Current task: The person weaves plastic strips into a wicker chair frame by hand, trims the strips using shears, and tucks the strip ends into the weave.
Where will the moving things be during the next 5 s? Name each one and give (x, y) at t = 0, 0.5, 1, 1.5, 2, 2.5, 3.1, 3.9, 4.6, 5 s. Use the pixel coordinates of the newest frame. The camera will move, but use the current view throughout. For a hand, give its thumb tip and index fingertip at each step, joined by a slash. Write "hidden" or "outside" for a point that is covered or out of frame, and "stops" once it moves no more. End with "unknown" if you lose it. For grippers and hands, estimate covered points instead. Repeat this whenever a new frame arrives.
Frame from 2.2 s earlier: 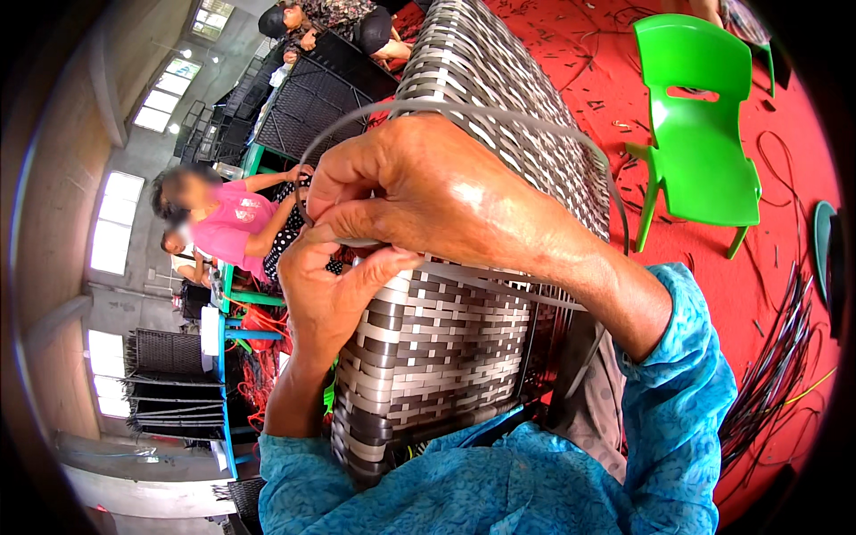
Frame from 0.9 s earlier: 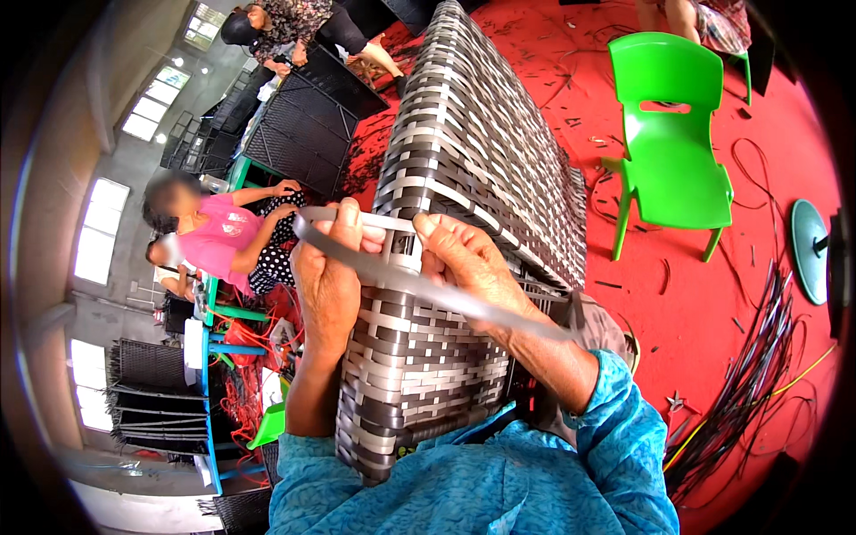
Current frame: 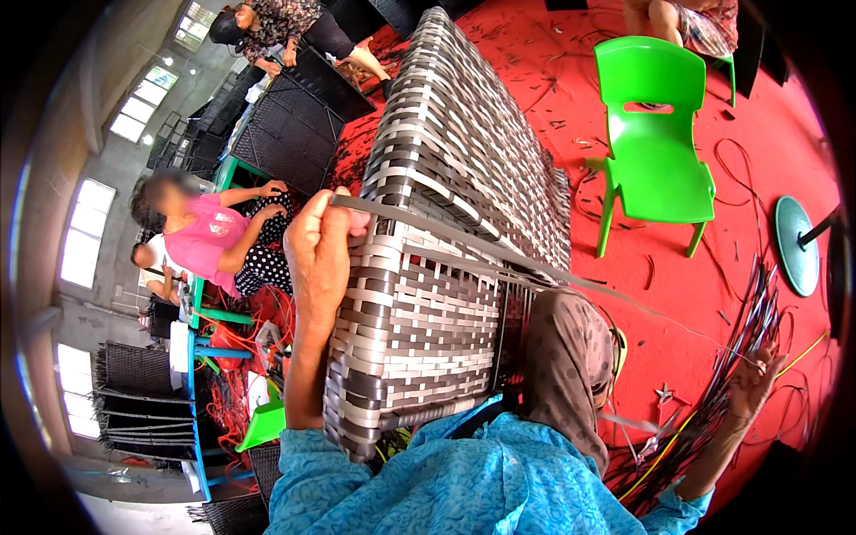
woven wicker chair frame: (441, 247) (446, 251) (444, 248) (433, 245) (400, 242) (422, 231) (425, 219) (455, 216) (448, 210) (444, 213)
long light grey plastic strip: (495, 251) (513, 299) (493, 327) (419, 340) (385, 338) (384, 324) (389, 351) (537, 281) (474, 280) (480, 265)
long dark brown plastic strip: hidden hidden hidden hidden (604, 220) (474, 155) (503, 159) (512, 156) (494, 156) (493, 156)
left hand: (344, 193)/(359, 209) (336, 186)/(353, 213) (339, 188)/(355, 208) (337, 187)/(359, 199) (356, 190)/(359, 199) (395, 213)/(384, 213) (412, 281)/(391, 268) (443, 210)/(441, 207) (418, 186)/(423, 179) (409, 200)/(418, 184)
right hand: (774, 352)/(764, 335) (747, 418)/(742, 419) (720, 455)/(713, 454) (716, 390)/(712, 389) (614, 231)/(609, 239) (474, 174)/(478, 212) (490, 183)/(475, 211) (506, 171)/(478, 203) (476, 179)/(475, 192) (475, 178)/(471, 197)

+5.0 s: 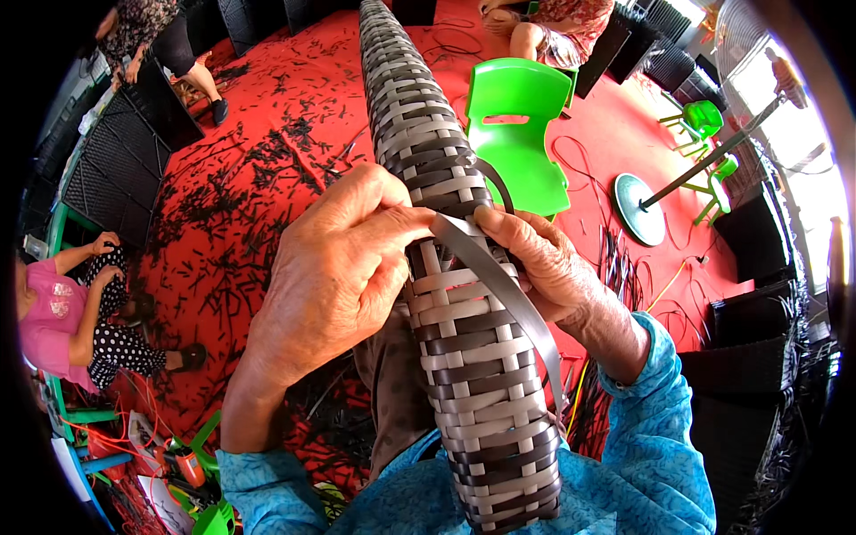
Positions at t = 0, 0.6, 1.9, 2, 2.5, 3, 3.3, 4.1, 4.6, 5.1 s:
woven wicker chair frame: (448, 247) (456, 251) (458, 242) (455, 245) (455, 250) (452, 255) (456, 261) (493, 312) (432, 267) (384, 268)
long light grey plastic strip: (515, 297) (529, 291) (422, 389) (422, 393) (431, 402) (444, 424) (445, 437) (528, 463) (411, 485) (396, 395)
long dark brown plastic strip: (495, 182) (502, 177) (506, 190) (504, 207) (532, 181) (513, 226) (504, 232) (459, 274) hidden hidden
left hand: (399, 235)/(429, 214) (422, 248)/(442, 237) (422, 245)/(424, 237) (422, 250)/(423, 242) (431, 267)/(431, 253) (430, 295)/(424, 281) (454, 326)/(450, 314) (385, 344)/(428, 285) (268, 291)/(276, 267) (261, 229)/(263, 223)
right hand: (489, 206)/(449, 225) (495, 200)/(464, 231) (503, 202)/(480, 239) (512, 207)/(482, 233) (560, 198)/(529, 183) (538, 210)/(527, 199) (532, 219)/(519, 209) (498, 301)/(504, 278) (457, 359)/(471, 347) (586, 406)/(584, 409)

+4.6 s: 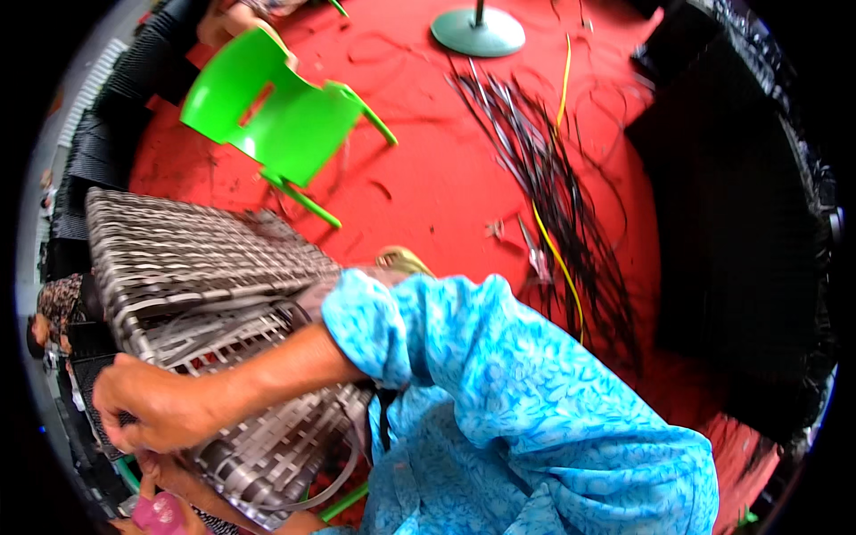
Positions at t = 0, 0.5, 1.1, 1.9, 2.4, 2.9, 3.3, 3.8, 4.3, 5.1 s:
woven wicker chair frame: (214, 321) (227, 329) (216, 322) (209, 340) (175, 389) (166, 398) stops
long light grey plastic strip: (341, 475) (326, 396) (321, 393) (368, 415) (260, 488) (255, 471) (259, 477) (259, 467) (266, 466) (263, 483)
long dark brown plastic strip: hidden hidden hidden (218, 310) (144, 358) (139, 364) (145, 356) (143, 377) (143, 383) (144, 360)
red-handled shears: (499, 233) (499, 233) (499, 233) (343, 288) (320, 319) (443, 250) (272, 264) (132, 437) (126, 428) (424, 333)
left hand: (137, 433)/(138, 417) (124, 408)/(127, 401) (112, 402)/(116, 397) (149, 449)/(154, 444) (161, 420)/(170, 417) (162, 422)/(174, 419) (167, 422)/(175, 420) (165, 416)/(171, 410) (164, 414)/(177, 413) (166, 424)/(176, 424)
right hand: (131, 437)/(128, 429) (561, 242)/(560, 248) (501, 242)/(501, 233) (386, 297)/(369, 298) (356, 317)/(337, 310) (474, 247)/(458, 240) (347, 254)/(326, 244) (197, 400)/(186, 381) (192, 368)/(169, 349) (454, 243)/(456, 234)

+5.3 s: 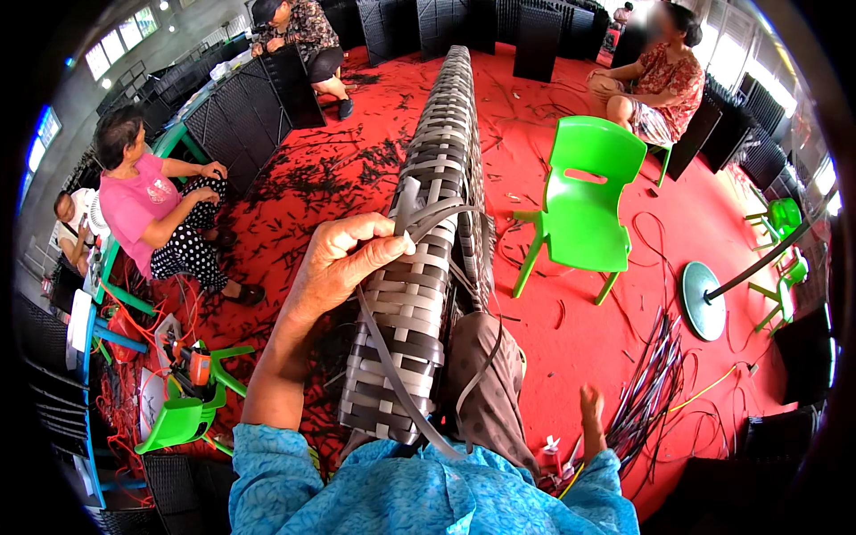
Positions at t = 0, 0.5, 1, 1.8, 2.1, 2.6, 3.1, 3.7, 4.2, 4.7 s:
woven wicker chair frame: (428, 247) (423, 248) (411, 228) (427, 225) (428, 226) (424, 225) (428, 225) stops
long light grey plastic strip: (395, 374) (411, 376) (376, 361) (409, 349) (410, 352) (407, 345) (412, 349) (381, 280) (356, 292) (356, 292)
long dark brown plastic strip: (468, 210) (428, 221) (498, 173) (444, 197) (436, 197) (439, 198) (442, 195) (456, 170) (453, 190) (454, 184)
left hand: (402, 242)/(402, 246) (422, 244)/(422, 228) (374, 220)/(378, 207) (392, 215)/(400, 204) (399, 219)/(404, 203) (392, 218)/(401, 206) (399, 221)/(412, 204) (407, 233)/(415, 211) stops
right hand: (577, 383)/(584, 384) (434, 220)/(417, 204) (502, 166)/(488, 159) (458, 190)/(458, 183) (449, 189)/(451, 182) (452, 193)/(452, 183) (460, 182)/(458, 174) (467, 161)/(472, 164) (467, 180)/(465, 174) (464, 184)/(469, 179)

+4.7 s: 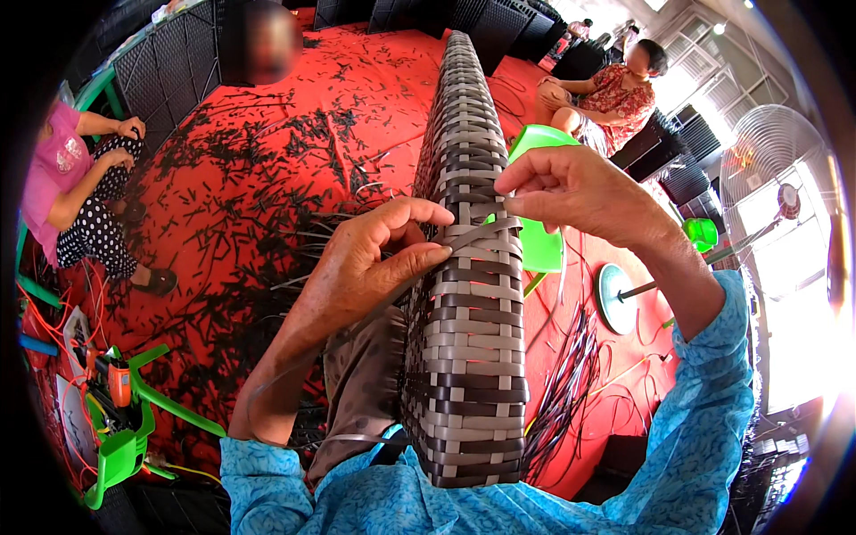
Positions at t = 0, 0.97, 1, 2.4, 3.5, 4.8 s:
woven wicker chair frame: (468, 247) (467, 252) (468, 252) (374, 285) (456, 246) (460, 244)
long light grey plastic strip: (368, 318) (465, 238) (466, 237) (257, 315) (445, 223) (471, 226)
long dark brown plastic strip: (495, 201) (489, 210) (490, 211) (477, 401) (524, 296) (532, 266)
left hand: (444, 250)/(444, 219) (433, 251)/(446, 214) (434, 251)/(447, 214) (317, 211)/(326, 171) (429, 203)/(421, 201) (419, 210)/(447, 204)
right hand: (514, 205)/(509, 197) (508, 216)/(503, 204) (511, 213)/(505, 201) (513, 403)/(509, 405) (487, 224)/(485, 204) (491, 212)/(483, 201)

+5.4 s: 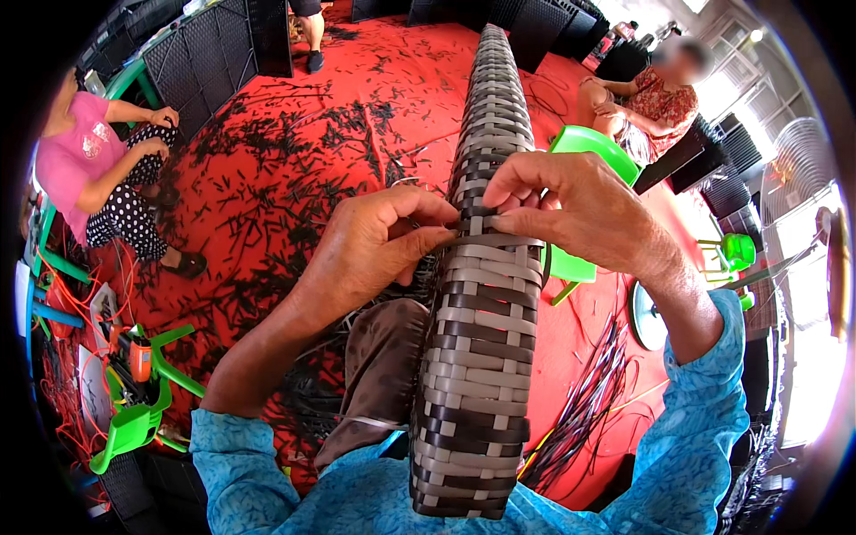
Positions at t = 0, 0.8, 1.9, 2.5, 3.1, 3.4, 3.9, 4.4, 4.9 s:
woven wicker chair frame: (488, 254) (486, 255) (473, 261) (497, 269) (480, 283) (494, 273) (540, 282) (505, 288) (505, 288)
long light grey plastic strip: (481, 241) (488, 244) (379, 314) (379, 314) (379, 314) (438, 341) (488, 382) (488, 407) hidden
long dark brown plastic strip: (547, 265) (487, 212) (449, 223) (385, 277) (515, 275) (513, 296) (568, 373) (549, 322) (315, 213)
left hand: (441, 231)/(448, 212) (463, 234)/(468, 214) (323, 185)/(349, 180) (222, 300)/(224, 294) (426, 275)/(448, 252) (423, 432)/(389, 425) (424, 511)/(445, 477) (413, 230)/(426, 197) (175, 268)/(183, 270)
right hand: (509, 213)/(503, 197) (536, 223)/(514, 203) (474, 160)/(461, 160) (574, 301)/(565, 265) (499, 407)/(477, 388) (506, 437)/(477, 430) (581, 429)/(566, 423) (606, 455)/(589, 362) (559, 326)/(555, 289)

